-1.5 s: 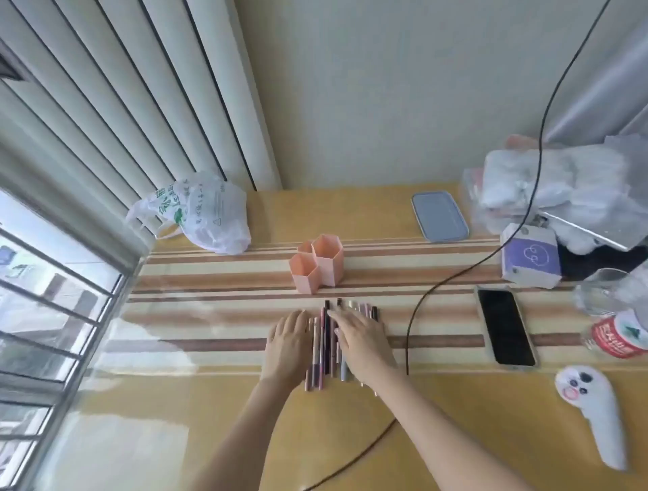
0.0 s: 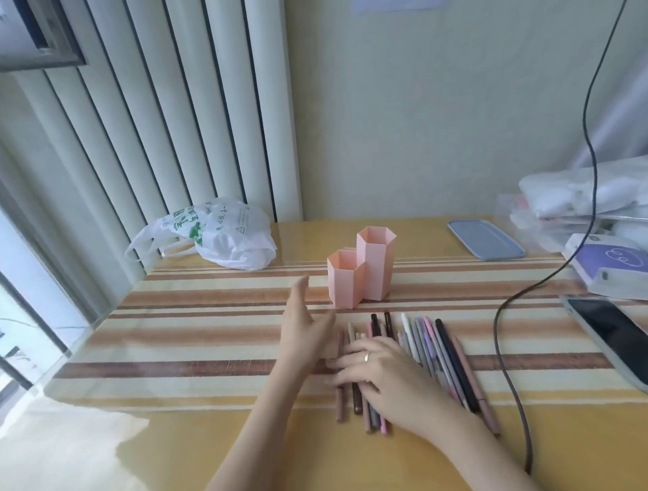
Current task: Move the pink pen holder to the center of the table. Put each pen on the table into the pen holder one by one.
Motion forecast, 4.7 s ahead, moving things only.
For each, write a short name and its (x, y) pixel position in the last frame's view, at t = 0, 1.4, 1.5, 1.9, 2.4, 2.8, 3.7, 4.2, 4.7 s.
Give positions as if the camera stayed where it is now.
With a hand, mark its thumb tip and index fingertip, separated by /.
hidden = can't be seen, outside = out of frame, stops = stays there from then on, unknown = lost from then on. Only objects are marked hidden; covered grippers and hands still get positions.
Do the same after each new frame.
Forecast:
pink hexagonal pen holder: (361, 268) (345, 290) (345, 291) (345, 290) (337, 286) (317, 280) (333, 285) (337, 286) (310, 278)
dusty pink pen: (339, 380) (392, 277) (383, 281) (360, 296) (353, 297) (292, 279) (311, 278) (319, 280) (281, 273)
brown pen with gold cap: (354, 368) (354, 368) (354, 368) (354, 368) (354, 368) (354, 368) (375, 267) (346, 290) (277, 283)
left hand: (330, 310)/(311, 276) (344, 328)/(320, 294) (345, 328)/(320, 295) (347, 327)/(320, 297) (346, 317)/(315, 296) (334, 310)/(295, 302) (346, 319)/(308, 304) (353, 317)/(313, 303) (326, 307)/(288, 304)
right hand: (353, 368)/(320, 372) (399, 293)/(433, 263) (391, 298)/(419, 266) (367, 309)/(378, 282) (383, 311)/(370, 283) (342, 325)/(343, 306) (391, 258)/(417, 245) (357, 288)/(351, 276) (330, 337)/(323, 337)

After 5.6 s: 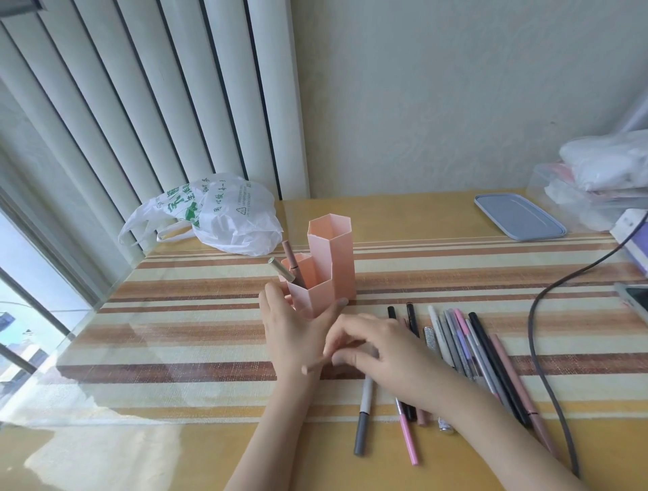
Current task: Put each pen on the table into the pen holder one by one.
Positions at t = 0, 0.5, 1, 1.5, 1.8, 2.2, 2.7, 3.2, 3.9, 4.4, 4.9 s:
pink hexagonal pen holder: (323, 267) (354, 275) (351, 274) (313, 266) (333, 267) (352, 274) (350, 273) (342, 270) (349, 273) stops
dusty pink pen: (293, 263) (350, 259) (343, 256) (292, 256) (316, 256) (349, 261) (350, 255) (331, 256) (339, 257) stops
brown pen with gold cap: (286, 272) (339, 285) (342, 284) (275, 272) (298, 270) (328, 276) (339, 279) (320, 272) (325, 269) stops
thin peach pencil: (326, 360) (425, 247) (366, 275) (283, 273) (307, 273) (345, 295) (347, 294) (329, 285) (332, 285) (334, 281) (333, 280)
white pen with gray cap: (366, 402) (366, 402) (366, 402) (358, 401) (348, 302) (419, 243) (369, 281) (354, 273) (359, 276) stops
thin pink and silver pen: (402, 413) (402, 413) (402, 413) (402, 413) (402, 413) (402, 413) (402, 413) (402, 413) (426, 429) (429, 436) (421, 357)
left hand: (343, 300)/(298, 296) (370, 314)/(328, 293) (364, 310)/(322, 294) (335, 297)/(290, 293) (353, 303)/(308, 296) (368, 314)/(326, 297) (367, 313)/(326, 289) (363, 305)/(315, 296) (358, 306)/(318, 288) (358, 306)/(317, 281) (360, 307)/(317, 281)
right hand: (328, 355)/(324, 354) (433, 242)/(464, 207) (408, 276)/(393, 247) (356, 405)/(342, 393) (354, 300)/(348, 291) (415, 245)/(452, 187) (387, 275)/(372, 252) (363, 333)/(385, 332) (377, 340)/(387, 332) (380, 343)/(386, 334) (391, 297)/(396, 300)

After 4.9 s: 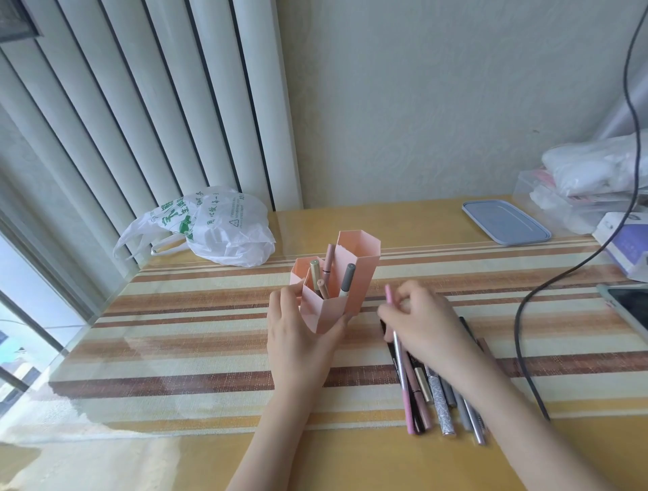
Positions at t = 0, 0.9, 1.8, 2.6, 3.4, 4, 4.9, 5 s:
pink hexagonal pen holder: (337, 281) (356, 287) (340, 282) (334, 281) (338, 282) (353, 286) (341, 284) (341, 284)
dusty pink pen: (328, 264) (349, 271) (330, 266) (323, 265) (328, 266) (347, 272) (328, 268) (328, 268)
brown pen with gold cap: (316, 274) (334, 286) (315, 279) (308, 276) (312, 276) (330, 290) (310, 279) (310, 278)
thin peach pencil: (323, 289) (338, 302) (322, 293) (313, 289) (318, 291) (333, 305) (317, 291) (317, 290)
white pen with gray cap: (347, 280) (365, 298) (347, 284) (339, 281) (344, 282) (361, 301) (339, 283) (339, 283)
thin pink and silver pen: (399, 359) (414, 263) (387, 240) (377, 235) (383, 239) (416, 253) (384, 230) (384, 229)
black pen: (409, 395) (409, 395) (400, 377) (426, 275) (405, 304) (417, 263) (376, 246) (376, 246)
left hand: (351, 314)/(308, 290) (362, 321)/(326, 296) (352, 314)/(310, 295) (345, 311)/(306, 293) (349, 315)/(311, 296) (358, 320)/(325, 298) (348, 315)/(314, 303) (349, 315)/(313, 304)
right hand: (380, 304)/(384, 307) (420, 254)/(418, 246) (370, 325)/(385, 336) (390, 281)/(376, 288) (409, 265)/(413, 238) (435, 245)/(437, 243) (371, 344)/(395, 352) (376, 341)/(397, 358)

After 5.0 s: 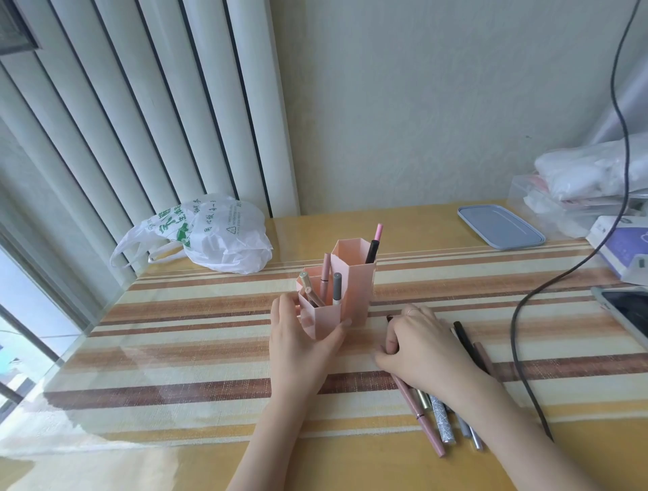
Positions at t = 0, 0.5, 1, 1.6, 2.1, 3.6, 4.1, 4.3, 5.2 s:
pink hexagonal pen holder: (338, 290) (339, 290) (339, 290) (343, 292) (344, 294) (343, 292) (348, 294) (348, 295) (353, 296)
dusty pink pen: (325, 274) (323, 276) (323, 276) (331, 277) (341, 285) (339, 282) (350, 288) (352, 288) (350, 283)
brown pen with gold cap: (307, 284) (301, 284) (301, 285) (311, 286) (308, 285) (303, 282) (315, 285) (317, 285) (324, 280)
thin peach pencil: (314, 297) (305, 299) (305, 299) (314, 300) (321, 303) (314, 297) (330, 304) (332, 305) (328, 298)
white pen with gray cap: (336, 289) (333, 288) (333, 288) (345, 290) (342, 266) (336, 266) (349, 270) stops
thin pink and silver pen: (378, 236) (372, 235) (371, 239) (375, 244) (392, 246) (383, 245) hidden hidden (392, 245)
black pen: (372, 252) (367, 250) (361, 245) (365, 247) (381, 252) (374, 249) (393, 248) (395, 250) (384, 250)
dusty pink pen: (416, 407) (377, 338) (357, 360) (395, 263) (355, 288) (349, 287) (362, 293) (363, 292) (365, 285)
black pen with gold cap: (423, 398) (423, 398) (423, 398) (423, 398) (423, 398) (355, 307) (396, 261) (387, 270) (356, 287)
silver glitter pen: (441, 418) (441, 418) (441, 418) (441, 418) (441, 418) (441, 418) (441, 418) (441, 418) (422, 393)
left hand: (346, 321)/(310, 310) (345, 320)/(311, 308) (347, 319)/(310, 308) (350, 321)/(316, 308) (354, 324)/(320, 307) (355, 323)/(318, 311) (359, 325)/(323, 308) (358, 326)/(325, 302) (365, 327)/(321, 317)
right hand: (373, 346)/(395, 364) (389, 314)/(379, 310) (354, 360)/(343, 349) (399, 269)/(442, 225) (382, 292)/(356, 278) (362, 320)/(365, 309) (385, 268)/(383, 269) (377, 276)/(413, 224) (396, 368)/(401, 341)

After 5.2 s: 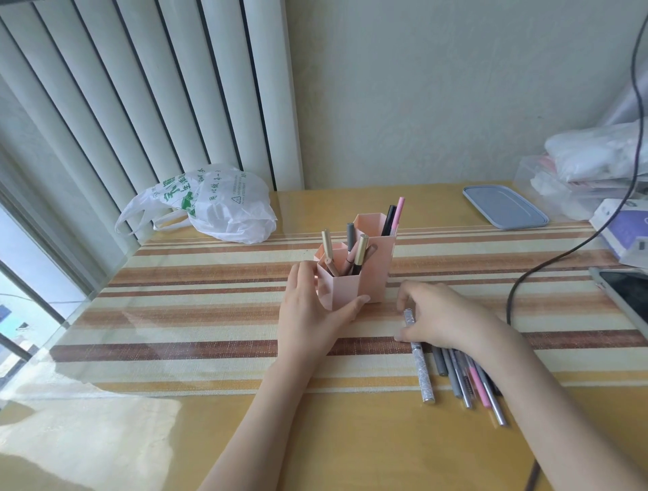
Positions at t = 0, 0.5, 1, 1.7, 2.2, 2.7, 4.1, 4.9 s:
pink hexagonal pen holder: (356, 265) (356, 265) (355, 265) (356, 268) (358, 270) (360, 270) (365, 276) (364, 280)
thin peach pencil: (331, 266) (326, 265) (324, 265) (329, 268) (330, 271) (329, 271) (339, 277) (340, 276)
black pen with gold cap: (359, 256) (358, 253) (347, 253) (350, 255) (346, 257) (340, 257) (354, 265) (352, 261)
silver glitter pen: (418, 355) (367, 280) (374, 266) (385, 238) (358, 269) (358, 266) hidden hidden
white pen with gray cap: (438, 359) (438, 359) (438, 359) (438, 359) (438, 359) (438, 359) (391, 243) (369, 262)
left hand: (366, 295)/(324, 284) (364, 296)/(325, 283) (363, 296)/(325, 286) (365, 298)/(325, 283) (368, 298)/(326, 285) (367, 297)/(323, 287) (378, 299)/(336, 283) (377, 296)/(337, 281)
right hand: (394, 335)/(400, 311) (381, 304)/(368, 291) (374, 278)/(354, 285) (385, 240)/(407, 183) (373, 258)/(352, 240) (408, 243)/(408, 239) (392, 224)/(391, 210) (376, 248)/(375, 233)

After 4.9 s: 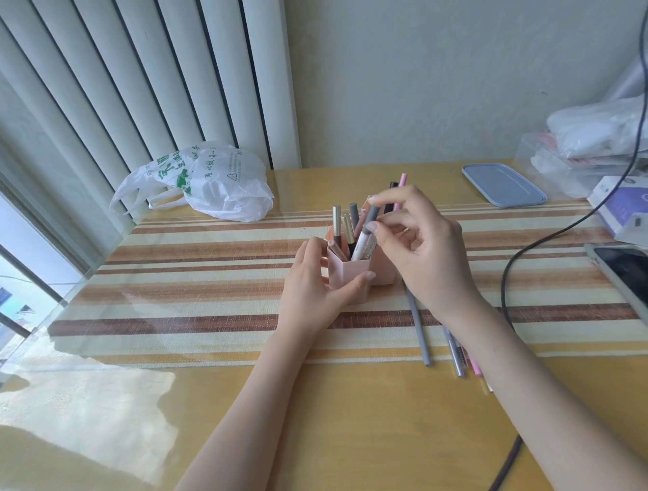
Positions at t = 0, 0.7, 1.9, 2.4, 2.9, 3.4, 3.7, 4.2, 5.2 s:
pink hexagonal pen holder: (360, 255) (368, 251) (368, 254) (369, 254) (363, 255) (366, 253) (366, 253) (374, 253) (383, 254)
brown pen with gold cap: (336, 225) (338, 221) (339, 222) (338, 222) (340, 224) (341, 220) (341, 220) (346, 219) (356, 220)
white pen with gray cap: (354, 215) (356, 214) (356, 217) (356, 217) (357, 218) (356, 217) (356, 216) (361, 218) (370, 218)
thin pink and silver pen: (401, 186) (398, 194) (399, 196) (399, 196) (400, 184) (401, 181) (401, 179) (404, 196) (420, 202)
black pen: (391, 196) (390, 199) (391, 201) (391, 201) (391, 194) (392, 197) (393, 199) (395, 202) (410, 205)
dusty pink pen: hidden (381, 230) (383, 233) (385, 233) hidden hidden hidden (391, 237) (395, 240)
white pen with gray cap: (366, 233) (361, 240) (368, 242) (366, 243) (364, 241) (342, 241) (344, 240) (349, 241) (352, 238)
slim gray pen: (418, 324) (418, 324) (436, 262) (421, 262) (415, 176) (370, 213) (363, 230) (374, 237) (381, 236)
slim silver pen: (455, 352) (455, 352) (455, 352) (455, 352) (455, 352) (455, 352) (455, 352) (445, 323) (512, 210)
left hand: (373, 271)/(334, 256) (373, 270)/(333, 259) (374, 274)/(332, 261) (374, 273)/(332, 263) (375, 273)/(333, 262) (375, 275)/(340, 255) (376, 273)/(338, 259) (379, 276)/(346, 256) (378, 273)/(357, 256)
right hand: (373, 222)/(372, 206) (428, 261)/(412, 273) (421, 255)/(414, 265) (410, 262)/(405, 263) (404, 196)/(439, 117) (384, 200)/(383, 184) (385, 218)/(364, 219) (426, 281)/(425, 269) (530, 201)/(597, 171)

